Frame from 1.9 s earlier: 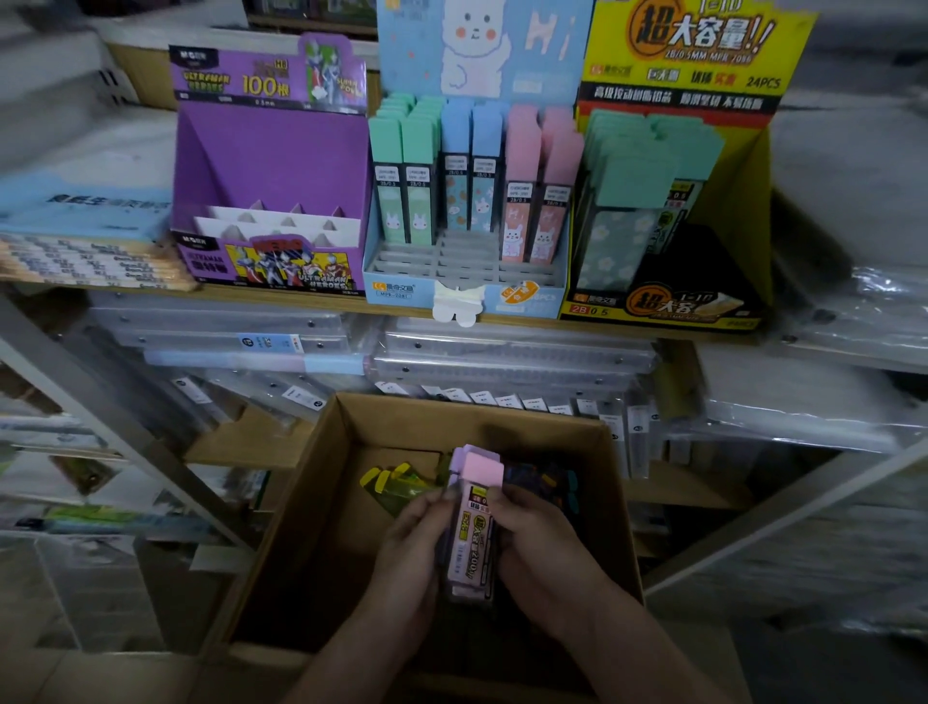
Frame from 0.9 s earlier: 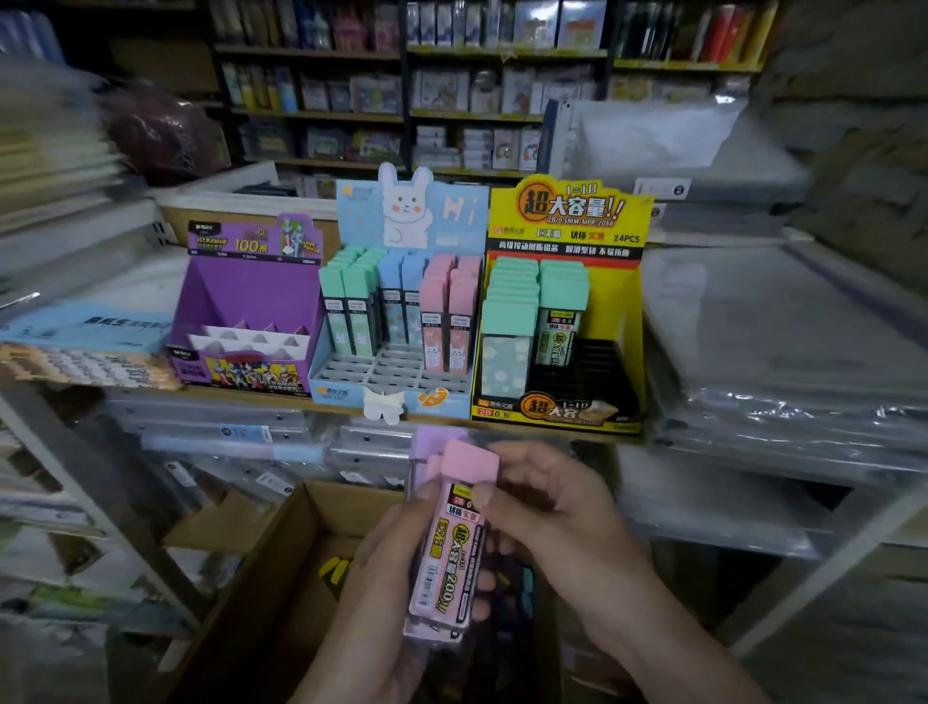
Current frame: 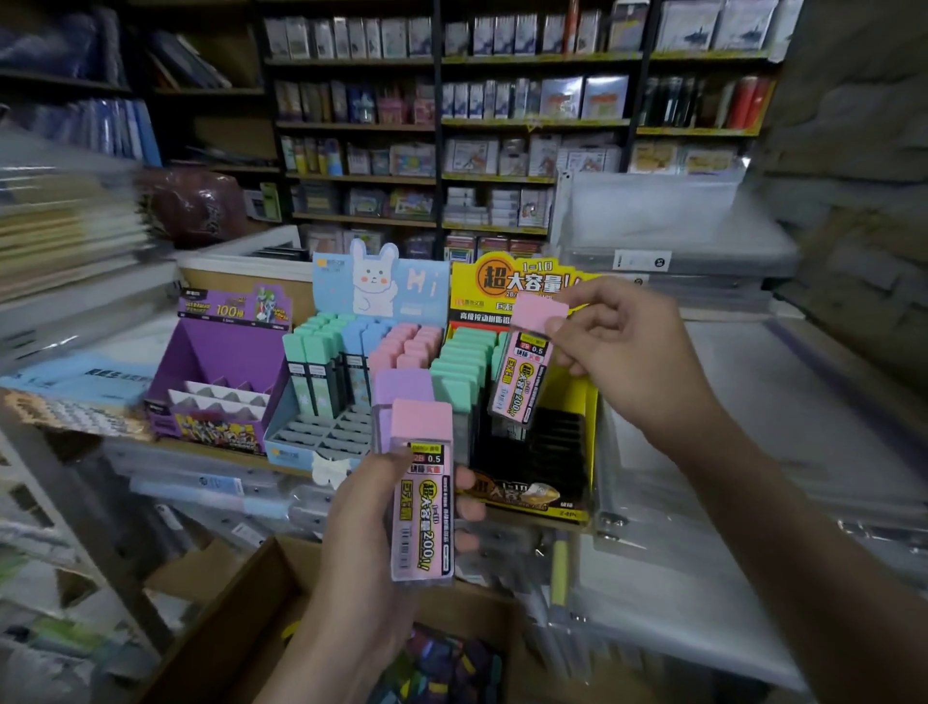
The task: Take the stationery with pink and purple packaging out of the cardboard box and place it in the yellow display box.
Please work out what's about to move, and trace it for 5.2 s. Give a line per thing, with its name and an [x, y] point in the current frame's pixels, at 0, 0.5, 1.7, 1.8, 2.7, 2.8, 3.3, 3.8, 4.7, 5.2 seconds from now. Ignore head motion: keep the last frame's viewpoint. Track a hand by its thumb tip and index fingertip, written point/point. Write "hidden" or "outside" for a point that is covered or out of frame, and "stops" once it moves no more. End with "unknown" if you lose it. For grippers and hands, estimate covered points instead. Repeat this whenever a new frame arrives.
pink pencil lead case: [526, 359] [512, 375] [499, 384] [499, 384] [499, 384] [499, 384] hidden hidden hidden hidden
pink pencil lead case: [422, 491] [416, 476] [429, 476] [438, 474] [522, 380] [532, 373] [515, 398] [508, 408] stops
purple pencil lead case: [393, 412] [379, 408] [386, 413] [394, 411] [416, 438] [405, 438] [392, 451] [397, 450] [463, 424] [539, 386]
purple pencil lead case: hidden hidden hidden hidden [379, 424] [364, 427] [351, 439] [357, 438] [418, 419] [487, 404]
left hand: [406, 451]/[465, 447] [400, 437]/[446, 431] [403, 439]/[458, 431] [415, 436]/[471, 428] [422, 429]/[448, 415] [405, 431]/[435, 417] [396, 444]/[427, 442] [398, 450]/[428, 443] [464, 431]/[486, 418] [513, 385]/[544, 387]
right hand: [551, 324]/[555, 310] [544, 359]/[545, 346] [534, 371]/[531, 364] [534, 368]/[534, 364] [557, 339]/[567, 338] [565, 335]/[574, 337] [535, 373]/[540, 359] [523, 380]/[524, 359] [564, 324]/[561, 324] [563, 343]/[563, 335]

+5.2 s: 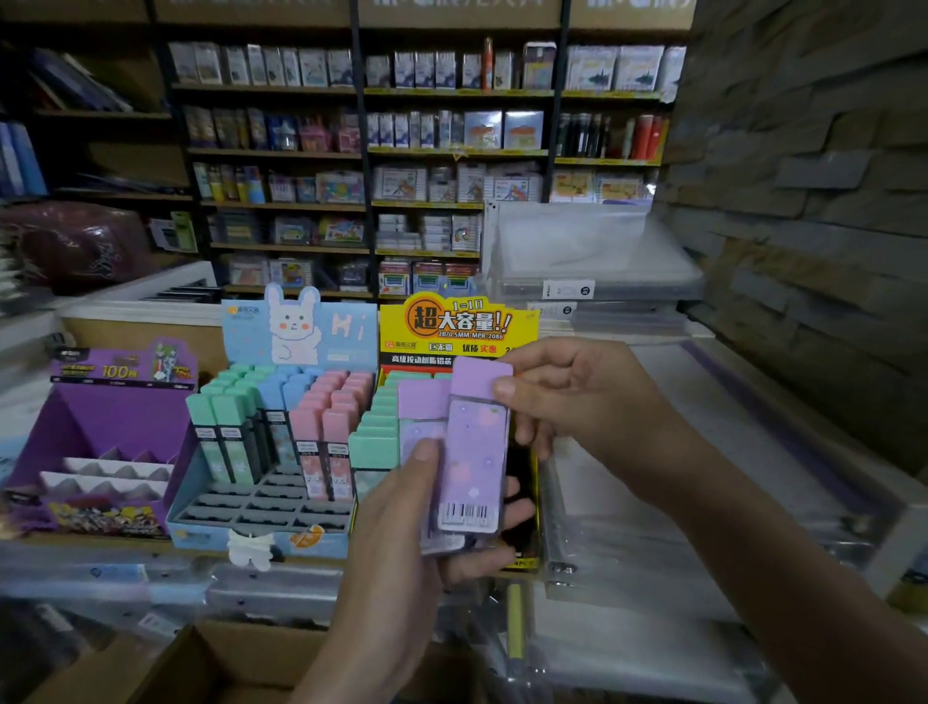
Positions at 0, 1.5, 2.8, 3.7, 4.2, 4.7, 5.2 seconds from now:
purple pencil lead case: [474, 446] [504, 413] [515, 380] stops
purple pencil lead case: [422, 464] [393, 452] [453, 367] [509, 362] [507, 402] [509, 408] [511, 421]
left hand: [448, 443]/[481, 438] [390, 446]/[428, 433] [452, 362]/[473, 369] [501, 354]/[514, 331] [507, 380]/[514, 376] [502, 380]/[514, 384] [499, 386]/[514, 384]
right hand: [497, 388]/[497, 378] [517, 386]/[517, 378] [569, 402]/[565, 388] [630, 466]/[628, 466] [632, 465]/[633, 469] [639, 466]/[640, 472] [639, 463]/[640, 470]

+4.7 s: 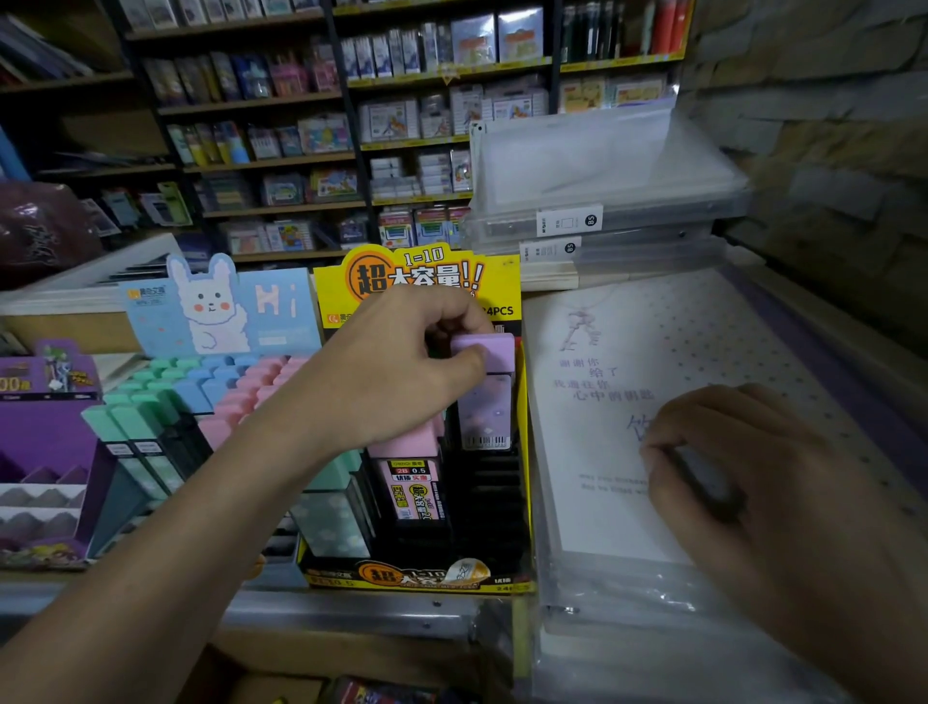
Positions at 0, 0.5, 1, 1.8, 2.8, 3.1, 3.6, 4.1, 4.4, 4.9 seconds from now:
left hand: [471, 356]/[488, 360] [472, 362]/[489, 359] [463, 357]/[495, 350] outside outside outside outside outside outside outside
right hand: [663, 465]/[664, 473] [664, 461]/[665, 472] [665, 459]/[668, 473] outside outside outside outside outside outside outside

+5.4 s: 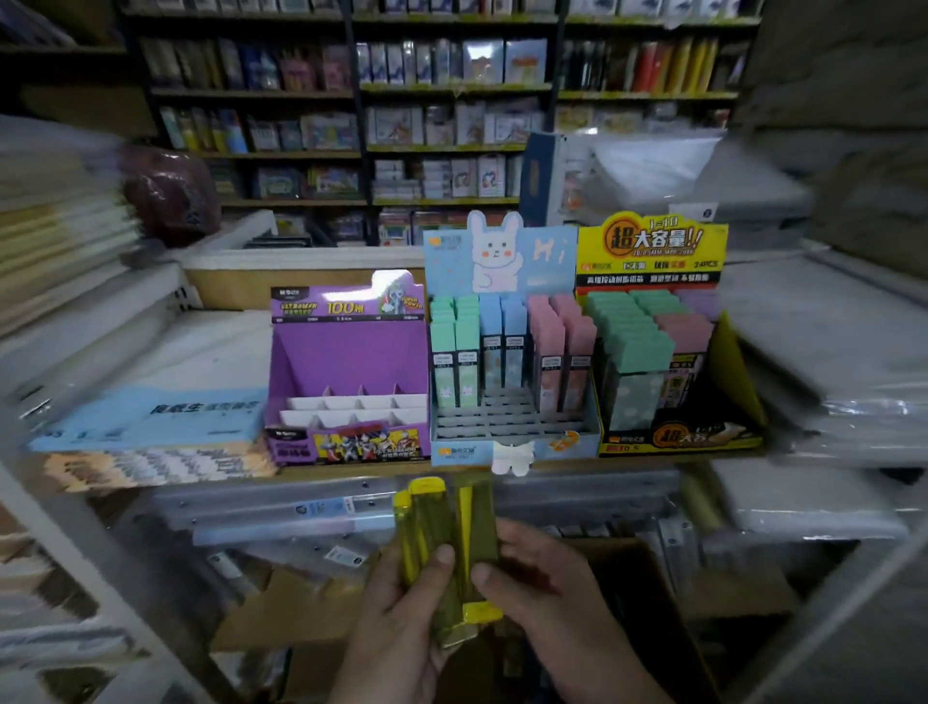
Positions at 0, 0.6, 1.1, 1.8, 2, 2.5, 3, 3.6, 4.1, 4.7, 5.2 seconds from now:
yellow pencil lead case: [478, 552] [347, 459] [348, 373] [317, 338] [299, 345] [297, 343] [315, 362] hidden hidden hidden hidden
yellow pencil lead case: [434, 544] [268, 488] [202, 420] [212, 337] [207, 336] [208, 340] [203, 342] [216, 351] [215, 350] [220, 364] [264, 326]
yellow pencil lead case: [409, 547] [223, 483] [146, 421] [172, 332] [165, 330] [168, 333] [162, 331] [176, 334] [172, 330] [182, 354] [186, 350]
left hand: [452, 556]/[450, 523] [273, 498]/[291, 473] [210, 420]/[228, 422] [211, 337]/[227, 341] [209, 337]/[215, 345] [212, 334]/[215, 337] [199, 335]/[221, 338] [211, 346]/[228, 354] [167, 318]/[227, 352] [178, 321]/[218, 364] [183, 320]/[212, 342]
right hand: [468, 573]/[461, 528] [308, 532]/[339, 488] [356, 356]/[349, 408] [306, 334]/[299, 314] [295, 344]/[278, 321] [293, 338]/[283, 323] [315, 368]/[310, 365] [230, 333]/[230, 339] [246, 318]/[251, 323] [226, 319]/[239, 342] [281, 319]/[265, 314]

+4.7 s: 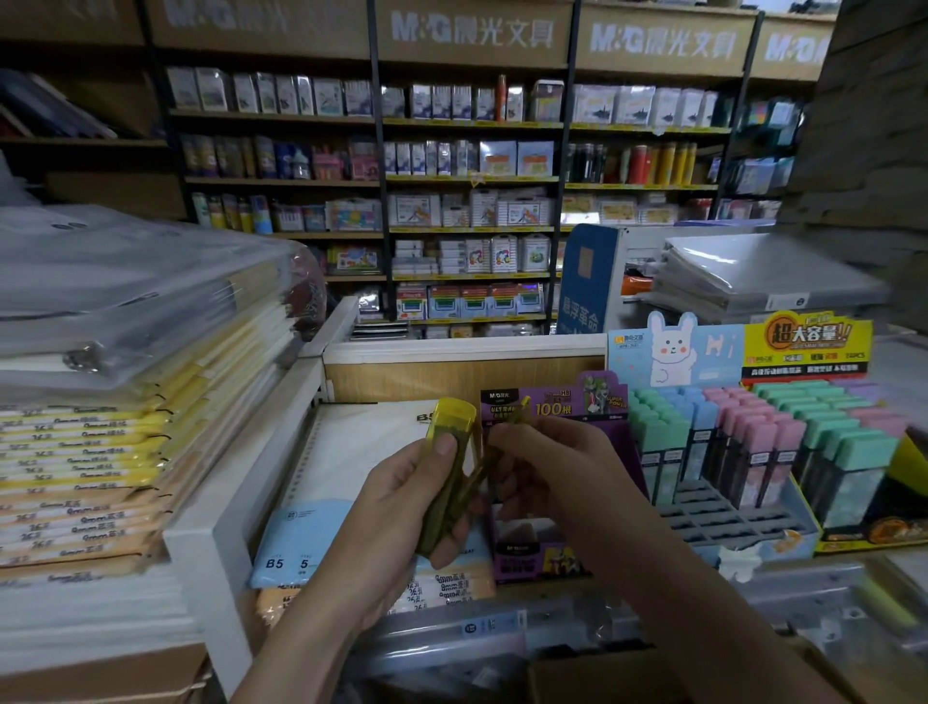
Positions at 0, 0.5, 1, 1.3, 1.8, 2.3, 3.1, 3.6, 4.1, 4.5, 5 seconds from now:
yellow pencil lead case: [476, 479] [516, 437] [518, 444] [504, 463] stops
yellow pencil lead case: [445, 472] [429, 463] [429, 467] [430, 465] [436, 460] [538, 516] [565, 570] [524, 450] [507, 470] stops
yellow pencil lead case: hidden [405, 448] [407, 444] [408, 445] [407, 444] [483, 496] [479, 558] [431, 568] [414, 565] [425, 556] [516, 545]
left hand: [453, 439]/[469, 479] [435, 434]/[444, 453] [435, 445]/[432, 470] [432, 463]/[445, 475] [439, 450]/[456, 448] [552, 501]/[559, 494] [596, 565]/[566, 535] [452, 565]/[475, 548] [419, 560]/[442, 534] [443, 550]/[462, 554] [562, 549]/[570, 529]
right hand: [492, 434]/[486, 454] [534, 430]/[523, 425] [530, 450]/[520, 429] [516, 474]/[512, 456] [516, 462]/[533, 441] [568, 468]/[579, 502] [592, 537]/[586, 536] [543, 445]/[543, 427] [513, 474]/[525, 454] [526, 463]/[536, 448] [567, 504]/[563, 503]

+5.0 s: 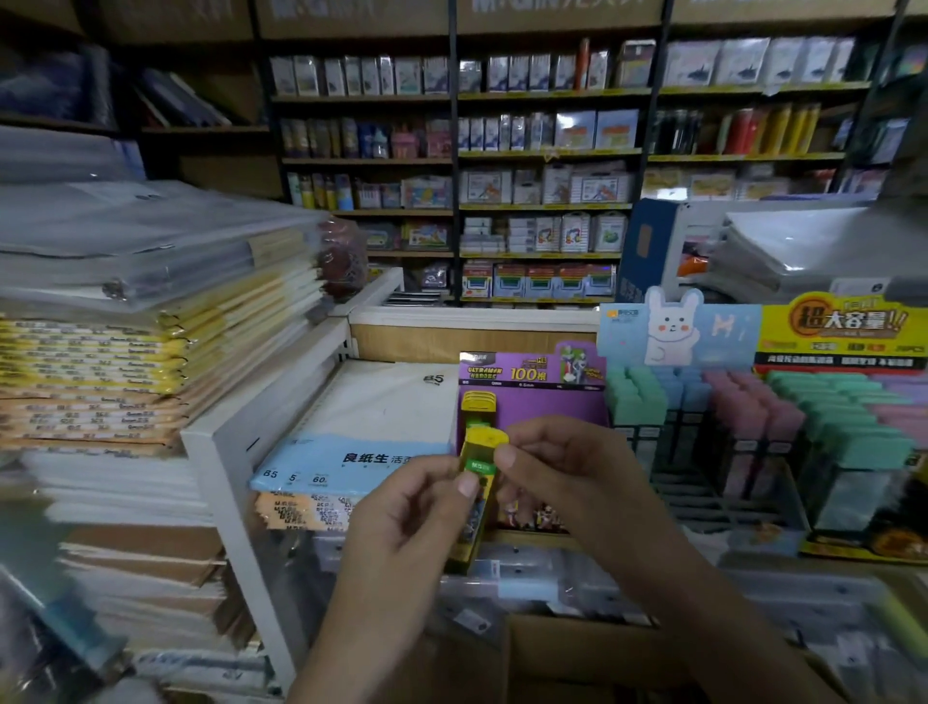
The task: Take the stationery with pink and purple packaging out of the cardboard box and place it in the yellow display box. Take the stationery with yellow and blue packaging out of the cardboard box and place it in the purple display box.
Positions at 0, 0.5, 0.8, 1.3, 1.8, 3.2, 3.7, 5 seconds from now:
yellow pencil lead case: [474, 494] [466, 435] [460, 408] [469, 423] [469, 433] [426, 413] stops
left hand: [473, 487]/[487, 472] [472, 406]/[479, 393] [460, 382]/[469, 366] [474, 403]/[476, 376] [475, 423]/[470, 403] outside outside outside
right hand: [501, 455]/[497, 453] [639, 484]/[637, 495] [669, 524]/[671, 526] [668, 522]/[671, 526] [665, 524]/[667, 523] outside outside outside

